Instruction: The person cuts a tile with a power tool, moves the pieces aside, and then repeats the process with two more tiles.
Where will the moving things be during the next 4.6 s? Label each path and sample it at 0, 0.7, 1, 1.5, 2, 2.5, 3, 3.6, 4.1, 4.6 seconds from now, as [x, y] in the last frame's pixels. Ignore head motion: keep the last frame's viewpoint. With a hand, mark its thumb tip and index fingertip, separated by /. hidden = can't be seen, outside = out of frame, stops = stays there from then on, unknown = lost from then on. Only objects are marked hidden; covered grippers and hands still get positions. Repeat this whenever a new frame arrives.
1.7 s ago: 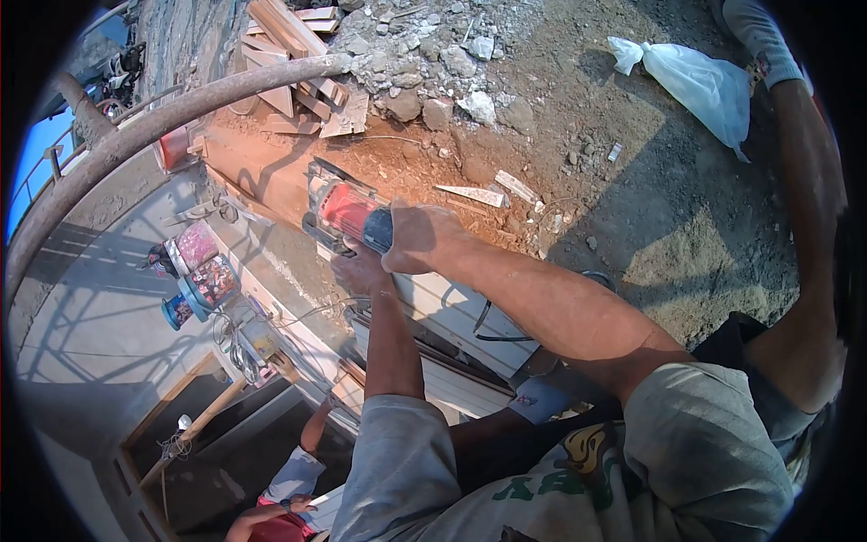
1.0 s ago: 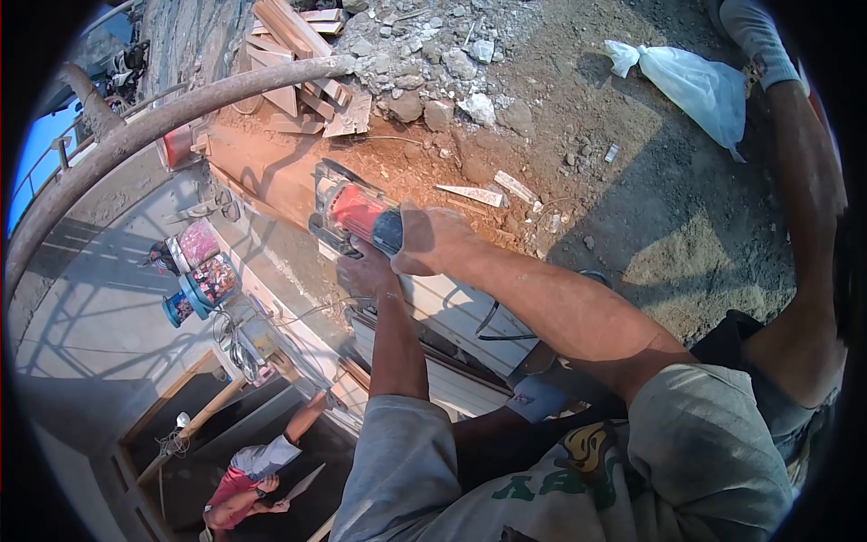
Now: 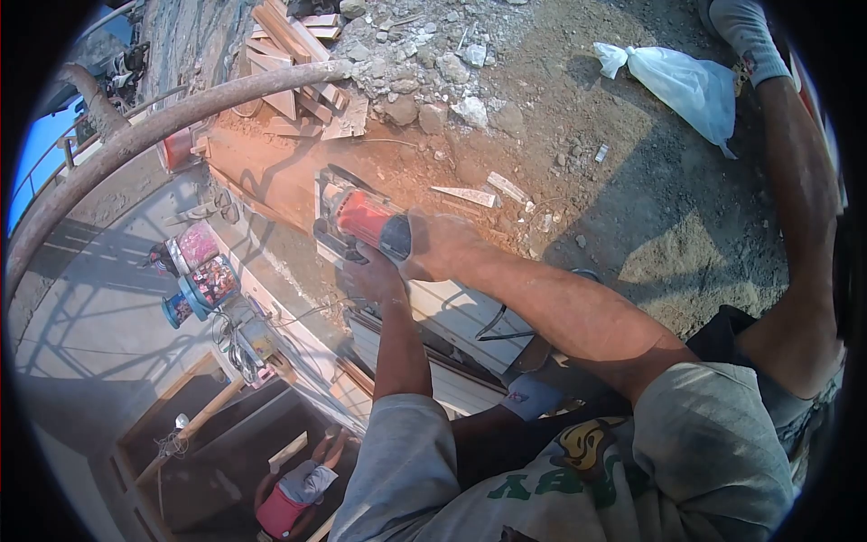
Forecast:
red angle grinder with guide plate: [363, 218] [371, 223] [374, 224] [379, 227] [386, 230] [393, 235] [399, 239] [409, 245] [420, 251] [429, 255]
left hand: [361, 243]/[354, 263] [367, 247]/[362, 268] [370, 248]/[365, 270] [375, 252]/[367, 274] [382, 256]/[372, 276] [387, 259]/[379, 280] [394, 263]/[384, 283] [406, 267]/[390, 287] [407, 271]/[397, 294] [414, 276]/[402, 295]
right hand: [417, 267]/[421, 231] [426, 274]/[432, 234] [427, 275]/[437, 235] [438, 282]/[445, 240] [441, 287]/[454, 241] [452, 293]/[463, 247] [464, 299]/[473, 253] [479, 307]/[487, 261] [488, 312]/[497, 265] [503, 318]/[510, 274]

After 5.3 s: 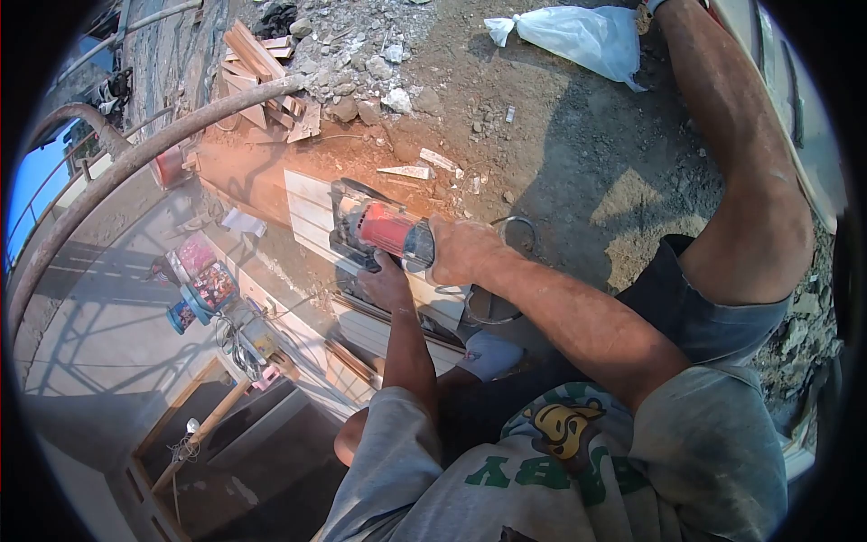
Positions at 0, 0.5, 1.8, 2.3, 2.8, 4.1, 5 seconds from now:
red angle grinder with guide plate: [383, 228] [395, 233] [428, 250] [438, 257] [446, 261] [418, 248] [375, 228]
left hand: [378, 251]/[371, 271] [386, 255]/[373, 274] [412, 272]/[399, 284] [422, 277]/[404, 287] [432, 285]/[418, 285] [403, 266]/[395, 290] [392, 293]/[410, 288]
right hand: [439, 270]/[444, 233] [456, 276]/[460, 241] [489, 297]/[494, 257] [505, 306]/[507, 268] [508, 315]/[516, 273] [467, 291]/[472, 247] [419, 270]/[430, 223]

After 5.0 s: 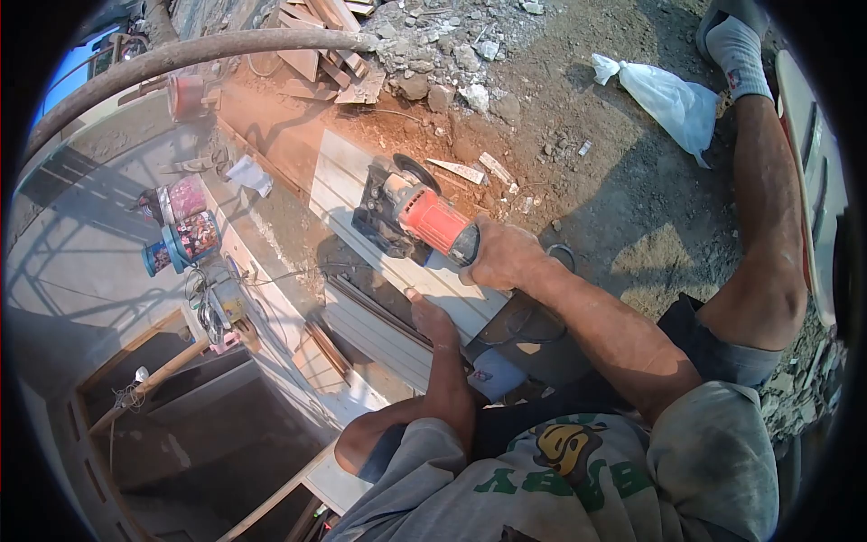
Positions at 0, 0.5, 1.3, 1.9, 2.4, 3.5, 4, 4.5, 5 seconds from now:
red angle grinder with guide plate: [429, 220] [395, 195] [348, 164] [325, 154] [316, 147] [360, 173] [383, 187] [406, 205] [437, 231]
right hand: [470, 277]/[486, 231] [434, 247]/[451, 206] [378, 208]/[397, 178] [351, 192]/[371, 164] [341, 181]/[355, 163] [389, 221]/[403, 191] [415, 241]/[429, 204] [444, 259]/[458, 222] [478, 284]/[489, 244]

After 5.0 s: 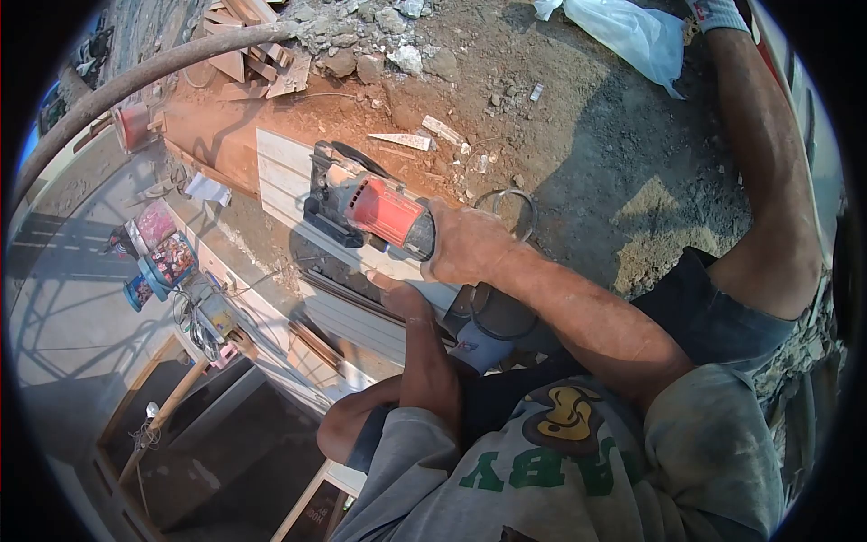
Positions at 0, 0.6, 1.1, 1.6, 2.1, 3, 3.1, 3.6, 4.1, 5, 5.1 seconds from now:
red angle grinder with guide plate: [381, 213] [409, 228] [417, 243] [423, 231] [424, 236] [434, 242] [438, 245] [445, 248] [460, 258] [452, 248] [448, 247]
left hand: [370, 274]/[394, 270] [365, 275]/[395, 275] [365, 276]/[393, 274] [370, 273]/[399, 278] [377, 272]/[382, 282] [395, 268]/[376, 280] [395, 268]/[375, 277] [387, 270]/[375, 278] [367, 275]/[396, 272] [397, 272]/[374, 281] [399, 272]/[373, 282]
right hand: [434, 263]/[442, 216] [459, 288]/[470, 232] [460, 305]/[462, 253] [465, 294]/[478, 237] [468, 291]/[483, 239] [483, 301]/[496, 251] [486, 303]/[499, 253] [492, 307]/[506, 258] [506, 316]/[520, 268] [505, 311]/[514, 256] [503, 311]/[512, 256]

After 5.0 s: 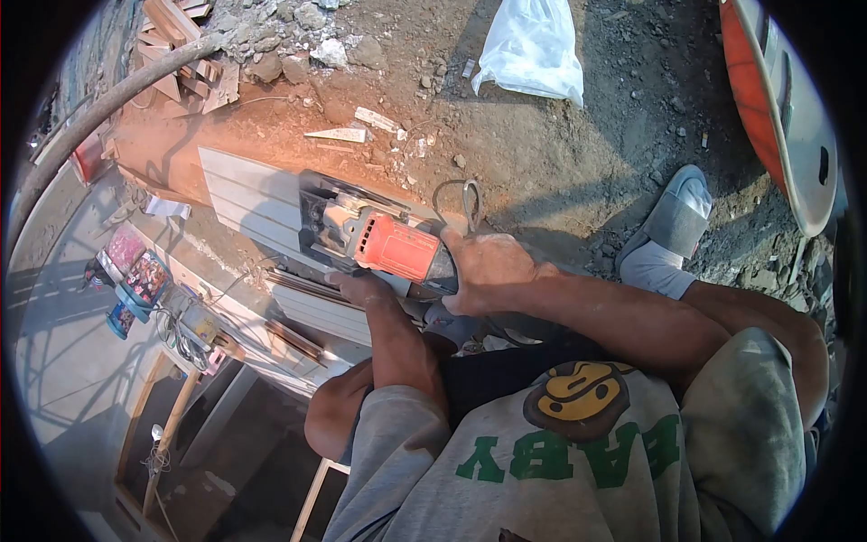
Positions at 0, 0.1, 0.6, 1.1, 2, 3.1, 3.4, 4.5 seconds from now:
red angle grinder with guide plate: [392, 245] [388, 245] [413, 254] [419, 256] [440, 266] [437, 263] [447, 269] [384, 237]
left hand: [354, 264]/[334, 276] [355, 264]/[332, 277] [327, 278]/[355, 269] [324, 278]/[353, 263] [329, 269]/[348, 262] [331, 264]/[351, 261] [328, 272]/[352, 259] [326, 279]/[361, 275]
right hand: [451, 303]/[457, 244] [450, 302]/[455, 245] [473, 311]/[478, 253] [478, 314]/[483, 256] [496, 320]/[501, 271] [496, 318]/[501, 265] [504, 321]/[508, 271] [446, 295]/[452, 234]

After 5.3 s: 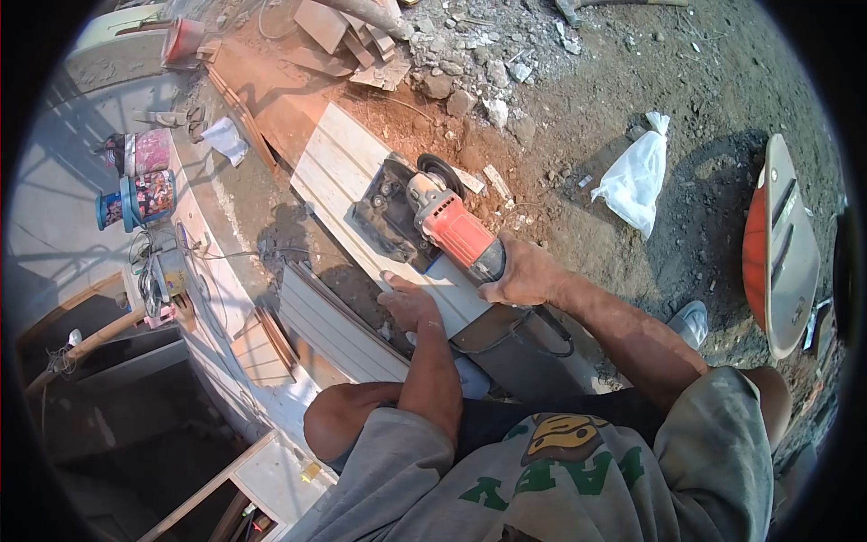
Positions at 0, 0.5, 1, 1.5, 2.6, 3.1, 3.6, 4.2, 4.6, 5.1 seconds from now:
red angle grinder with guide plate: [454, 228] [419, 191] [372, 154] [347, 139] [297, 117] [264, 137] [346, 204] [532, 136] [512, 132] [496, 142]
cream striped tile: [366, 217] [366, 217] [366, 217] [366, 217] [366, 217] [366, 217] [366, 217] [386, 209] [372, 235] [348, 264]
left hand: [398, 278]/[388, 293] [391, 276]/[394, 296] [391, 276]/[397, 294] [388, 276]/[397, 294] [395, 275]/[397, 290] [397, 274]/[396, 289] [408, 252]/[373, 264] [439, 202]/[386, 191] [405, 227]/[354, 214] [338, 276]/[319, 263]
right hand: [486, 293]/[505, 247] [448, 252]/[466, 211] [400, 211]/[411, 192] [369, 185]/[382, 174] [316, 145]/[329, 135] [287, 171]/[300, 155] [388, 296]/[401, 259] [525, 239]/[535, 214] [503, 233]/[514, 214] [492, 239]/[501, 218]

